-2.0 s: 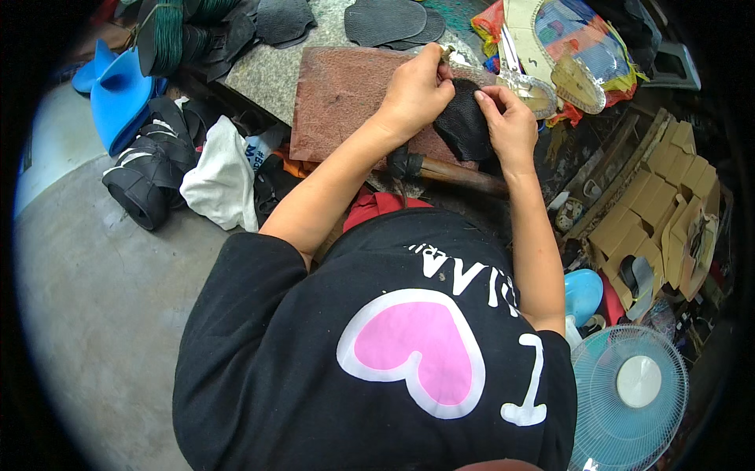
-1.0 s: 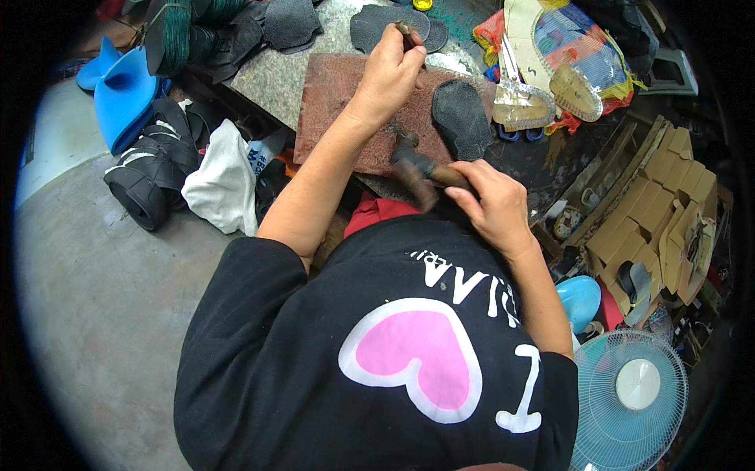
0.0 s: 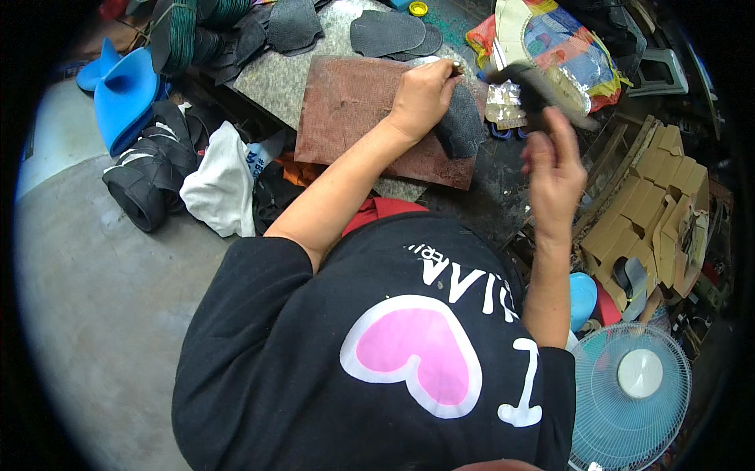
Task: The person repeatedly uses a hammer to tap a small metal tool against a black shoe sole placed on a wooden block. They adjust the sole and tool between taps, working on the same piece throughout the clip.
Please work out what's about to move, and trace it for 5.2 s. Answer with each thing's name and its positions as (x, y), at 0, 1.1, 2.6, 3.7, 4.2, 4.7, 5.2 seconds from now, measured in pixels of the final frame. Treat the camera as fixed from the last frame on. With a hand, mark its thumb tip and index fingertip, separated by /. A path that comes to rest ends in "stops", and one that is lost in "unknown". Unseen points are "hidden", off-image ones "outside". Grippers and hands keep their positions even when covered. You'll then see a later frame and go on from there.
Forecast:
wooden-handled hammer: (537, 108) (432, 171) (433, 175) (432, 174) (500, 148) (498, 135) (515, 108)
small metal punch: (455, 72) (430, 65) (423, 64) (423, 48) (431, 63) (434, 65) (458, 70)
left hand: (456, 79)/(453, 72) (439, 72)/(440, 67) (447, 84)/(435, 71) (440, 64)/(422, 53) (440, 70)/(441, 63) (443, 73)/(439, 66) (451, 77)/(456, 70)
right hand: (536, 137)/(545, 115) (448, 173)/(452, 153) (472, 100)/(469, 102) (449, 185)/(458, 154) (493, 160)/(502, 140) (497, 153)/(509, 136) (513, 121)/(526, 107)

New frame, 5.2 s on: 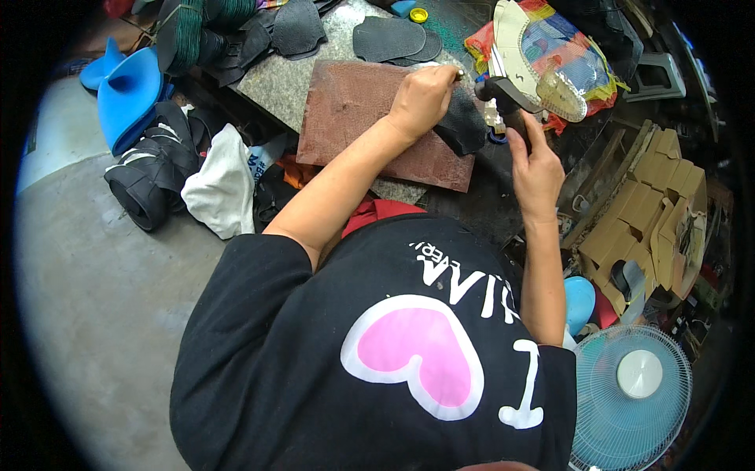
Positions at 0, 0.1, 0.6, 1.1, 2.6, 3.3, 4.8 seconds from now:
wooden-handled hammer: (512, 112) (536, 110) (460, 154) (432, 165) stops
small metal punch: (457, 75) (457, 75) (433, 67) (427, 72) (440, 70) (440, 71) (428, 69)
left hand: (450, 82)/(455, 75) (450, 81)/(454, 74) (442, 75)/(440, 71) stops
right hand: (510, 125)/(523, 111) (530, 129)/(544, 111) (463, 174)/(470, 144) (470, 108)/(474, 109) (471, 115)/(478, 108) (473, 108)/(473, 105) (482, 106)/(476, 109)

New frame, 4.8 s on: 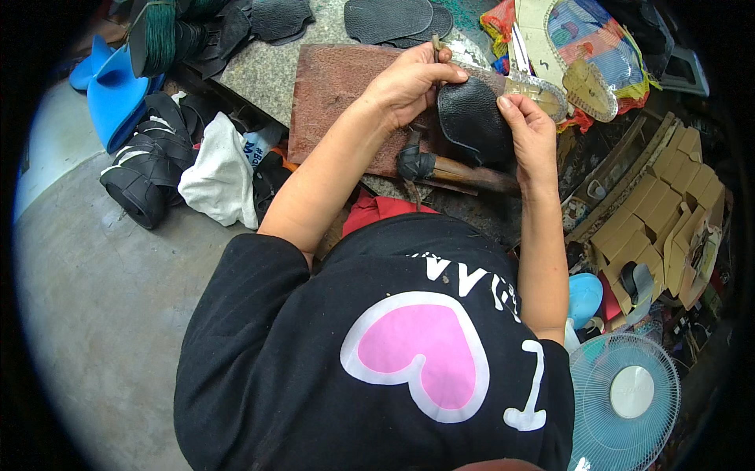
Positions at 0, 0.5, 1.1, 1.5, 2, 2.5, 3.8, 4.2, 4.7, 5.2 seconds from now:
wooden-handled hammer: (439, 168) (439, 168) (439, 168) (439, 168) (439, 168) (439, 168) (549, 119) (536, 120) (444, 171) (444, 171)
small metal punch: (436, 52) (435, 51) (468, 51) (459, 45) (437, 30) (444, 49) (483, 63) (469, 54) (446, 53) (443, 54)
black leather sole piece: (474, 119) (473, 121) (472, 115) (464, 113) (459, 106) (469, 113) stops
left hand: (463, 72)/(449, 59) (464, 72)/(448, 58) (465, 65)/(458, 53) (460, 66)/(453, 48) (457, 50)/(440, 38) (451, 54)/(453, 48) (474, 69)/(478, 62) (466, 60)/(464, 52) (452, 58)/(455, 52) (449, 54)/(452, 55)
right hand: (499, 97)/(493, 99) (498, 100)/(492, 102) (485, 92)/(497, 95) (475, 110)/(475, 90) (463, 120)/(462, 87) (462, 120)/(462, 89) (546, 121)/(564, 92) (529, 132)/(538, 108) (485, 147)/(495, 133) (490, 107)/(489, 112)

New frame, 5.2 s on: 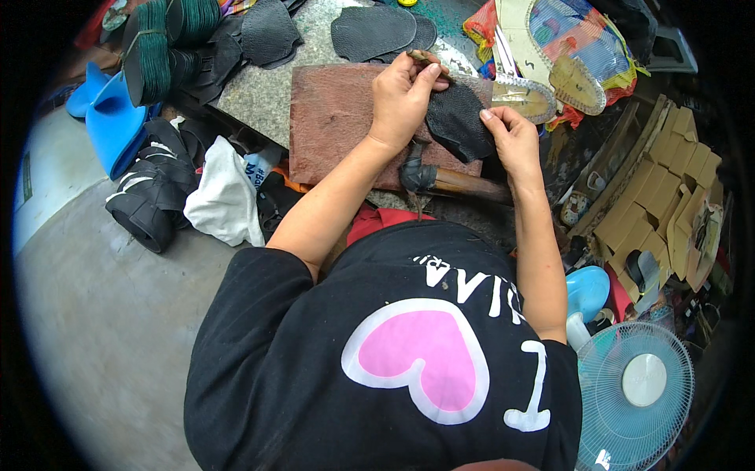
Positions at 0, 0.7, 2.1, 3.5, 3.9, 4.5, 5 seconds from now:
small metal punch: (429, 65) (400, 48) (424, 74) (427, 78) (420, 75) (438, 50) (391, 43)
black leather sole piece: (459, 121) (470, 131) (471, 132) (466, 136) (461, 132) (457, 117) (457, 119)
left hand: (435, 64)/(438, 65) (402, 45)/(410, 46) (456, 95)/(435, 80) (454, 105)/(438, 85) (449, 92)/(432, 79) (442, 66)/(429, 52) (408, 48)/(408, 39)
right hand: (480, 112)/(480, 117) (491, 117)/(490, 127) (503, 115)/(496, 112) (492, 122)/(485, 126) (486, 120)/(480, 122) (475, 120)/(486, 107) (460, 191)/(463, 164)

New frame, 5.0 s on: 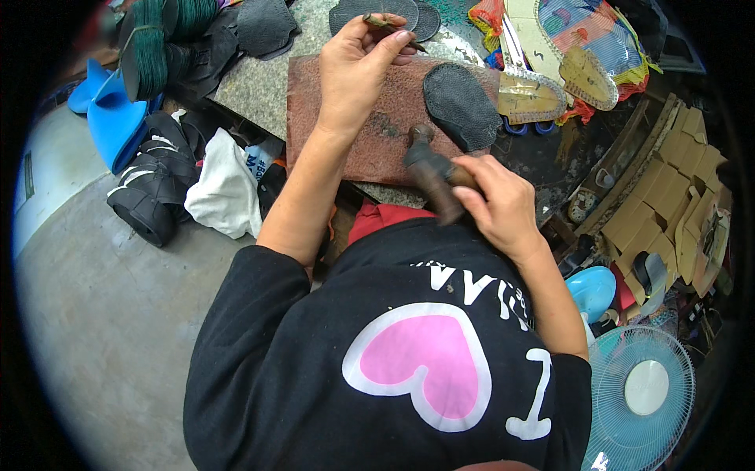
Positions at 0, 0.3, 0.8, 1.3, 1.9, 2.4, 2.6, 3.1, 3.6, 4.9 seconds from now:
wooden-handled hammer: (448, 172) (510, 129) (511, 125) (538, 108) (495, 139) (441, 176) stops
small metal punch: (390, 31) (436, 54) (441, 51) (476, 61) (449, 48) (442, 57) (361, 21) (425, 59) (438, 64) (437, 69)
black leather sole piece: (460, 106) (460, 106) (460, 106) (460, 106) (460, 106) (463, 115) (467, 123) (471, 127) (474, 135) (479, 142)
left hand: (408, 36)/(409, 26) (446, 58)/(446, 50) (449, 56)/(448, 48) (471, 67)/(473, 60) (454, 56)/(451, 48) (441, 55)/(442, 48) (379, 19)/(385, 19) (456, 88)/(441, 70) (461, 99)/(445, 78) (467, 101)/(446, 82)
right hand: (465, 187)/(468, 158) (512, 140)/(517, 120) (512, 138)/(519, 119) (550, 111)/(553, 98) (492, 153)/(498, 126) (480, 107)/(494, 100) (480, 115)/(486, 115) (491, 113)/(485, 115) (496, 117)/(488, 118) (498, 121)/(493, 119)

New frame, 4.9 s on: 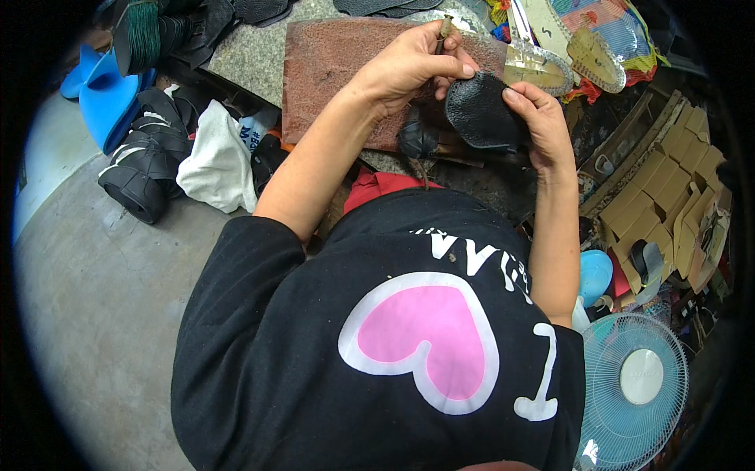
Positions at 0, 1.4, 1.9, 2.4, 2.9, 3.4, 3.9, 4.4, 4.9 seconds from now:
small metal punch: (442, 37) (433, 44) (437, 23) (450, 38) (445, 40) (445, 40) (439, 26) (425, 28) (427, 34)
black leather sole piece: (484, 112) (484, 95) (470, 81) (465, 78) (467, 79) (469, 79) (473, 90) (472, 92) (480, 98)
left hand: (472, 69)/(452, 50) (464, 75)/(448, 50) (453, 56)/(437, 32) (451, 65)/(451, 34) (453, 85)/(451, 36) (453, 84)/(446, 40) (458, 53)/(446, 34) (456, 55)/(436, 39) (457, 61)/(438, 46)
right hand: (504, 93)/(498, 90) (502, 81)/(495, 80) (493, 75)/(497, 67) (485, 76)/(494, 63) (486, 84)/(498, 66) (493, 81)/(492, 77) (502, 76)/(493, 70) (504, 76)/(496, 72) (506, 79)/(498, 77)

